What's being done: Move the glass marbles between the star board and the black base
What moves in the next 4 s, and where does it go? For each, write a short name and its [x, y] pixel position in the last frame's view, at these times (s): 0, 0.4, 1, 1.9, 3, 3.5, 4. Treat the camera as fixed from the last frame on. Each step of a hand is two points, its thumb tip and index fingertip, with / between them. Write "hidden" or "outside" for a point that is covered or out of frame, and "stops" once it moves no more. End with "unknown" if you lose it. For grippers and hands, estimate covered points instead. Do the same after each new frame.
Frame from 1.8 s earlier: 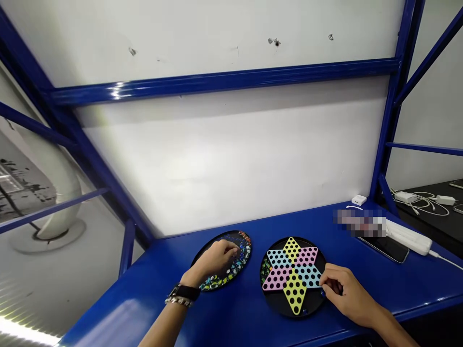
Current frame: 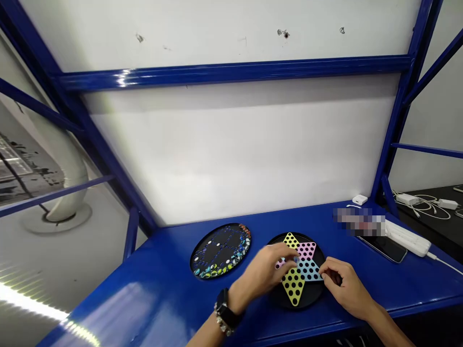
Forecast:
left hand: [292, 262]/[295, 259] [239, 241]/[237, 246] [262, 264]/[266, 253] [261, 260]/[261, 259] [261, 257]/[259, 263] [258, 260]/[256, 267] [226, 248]/[227, 250]

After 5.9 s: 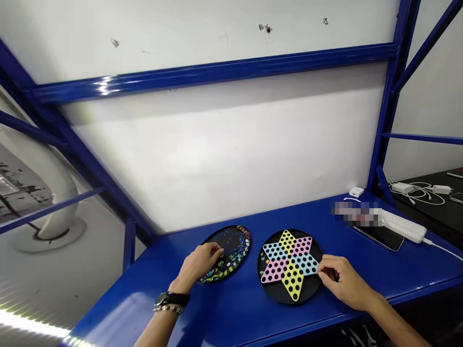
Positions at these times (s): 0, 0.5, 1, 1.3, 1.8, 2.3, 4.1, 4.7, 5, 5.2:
left hand: [222, 246]/[220, 252] [242, 249]/[242, 257] [257, 270]/[264, 271] [259, 261]/[260, 254] [263, 259]/[261, 258] [255, 266]/[262, 267] [246, 339]/[244, 333] [224, 235]/[230, 238] [258, 260]/[261, 258] [264, 262]/[266, 265]

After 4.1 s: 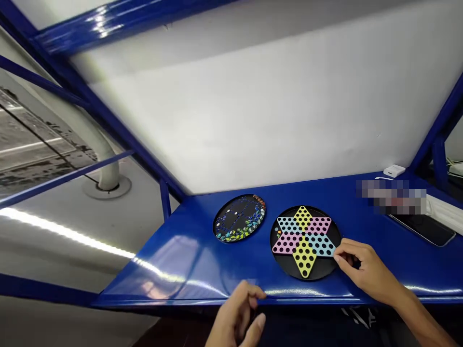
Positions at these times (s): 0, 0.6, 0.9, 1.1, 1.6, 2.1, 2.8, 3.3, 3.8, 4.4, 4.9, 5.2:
star checkers board on round black base: [304, 239] [304, 239] [304, 239] [304, 239] [304, 239] [304, 239] [304, 239] [304, 239] [303, 237] [303, 223] [302, 231] [302, 231]
orange glass marble: [279, 233] [279, 233] [279, 233] [279, 233] [279, 233] [279, 233] [258, 219] [236, 220] stops
left hand: [257, 295]/[255, 287] [239, 202]/[245, 204] [271, 230]/[274, 228] [277, 232]/[279, 234] [274, 237]/[278, 238] [246, 214]/[246, 218] [260, 219]/[261, 221] [236, 217]/[236, 216] [284, 271]/[290, 253] [287, 264]/[288, 237] [268, 248]/[272, 238] [245, 224]/[246, 216]
right hand: [334, 256]/[337, 268] [332, 253]/[336, 266] [331, 253]/[336, 265] [331, 253]/[336, 266] [330, 253]/[337, 265] [330, 253]/[336, 265] [331, 252]/[336, 265] [331, 252]/[336, 265] [326, 269]/[328, 252] [328, 252]/[331, 227] [331, 252]/[333, 244] [330, 251]/[332, 242]

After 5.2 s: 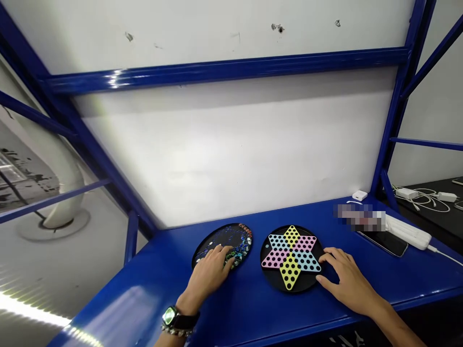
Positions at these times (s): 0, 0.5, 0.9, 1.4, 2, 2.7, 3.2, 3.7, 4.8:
handful of green glass marbles: [223, 265] [227, 258] [231, 254] [223, 257] [275, 274] [276, 281] stops
left hand: [231, 257]/[232, 249] [232, 254]/[231, 255] [234, 252]/[235, 254] [233, 251]/[233, 251] [273, 274]/[277, 272] [221, 269]/[230, 260] [233, 254]/[238, 256] [236, 259]/[237, 259] [273, 277]/[278, 269]

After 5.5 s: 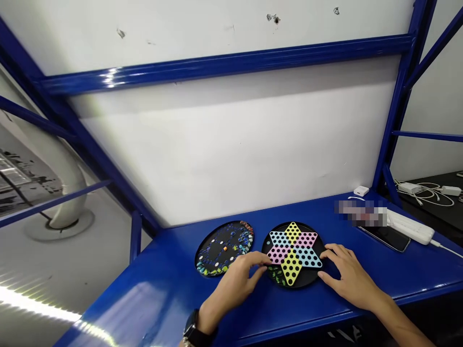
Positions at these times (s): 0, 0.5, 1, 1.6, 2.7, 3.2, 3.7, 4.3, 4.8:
orange glass marble: [225, 249] [224, 247] [242, 255] [269, 267] stops
left hand: [264, 265]/[270, 263] [224, 250]/[227, 246] [267, 266]/[270, 267] [221, 259]/[227, 252] [202, 258]/[210, 254] [211, 272]/[216, 260] [233, 270]/[231, 260] [239, 258]/[237, 263] [237, 257]/[231, 268]
right hand: [321, 271]/[321, 262] [321, 271]/[321, 262] [321, 271]/[321, 262] [321, 271]/[321, 261] [275, 294]/[270, 268] [277, 285]/[271, 259] [294, 254]/[290, 236] [298, 251]/[295, 237] [303, 244]/[302, 235]

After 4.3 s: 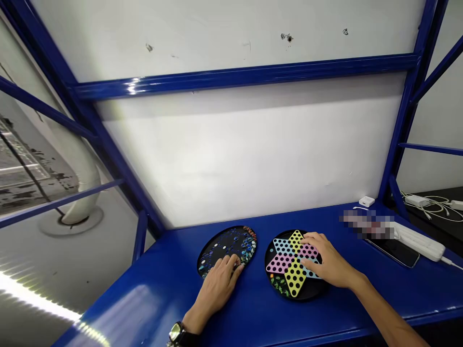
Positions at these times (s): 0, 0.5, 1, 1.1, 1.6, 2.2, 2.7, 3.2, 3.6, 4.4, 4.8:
handful of yellow-green glass marbles: [230, 269] [228, 270] [222, 274] [220, 269] [308, 278] [315, 280] [312, 284] [309, 288] stops
left hand: [242, 265]/[240, 270] [240, 264]/[234, 275] [234, 260]/[224, 280] [227, 254]/[217, 273] [315, 269]/[309, 273] [325, 275]/[321, 274] [312, 274]/[312, 270] [223, 270]/[226, 270] [239, 261]/[241, 264] [306, 286]/[308, 288] [241, 267]/[239, 270]
right hand: [303, 260]/[299, 246] [308, 253]/[306, 244] [309, 253]/[307, 246] [309, 253]/[307, 246] [314, 246]/[312, 244] [315, 245]/[314, 245] [316, 244]/[317, 246] [315, 247]/[317, 247] stops

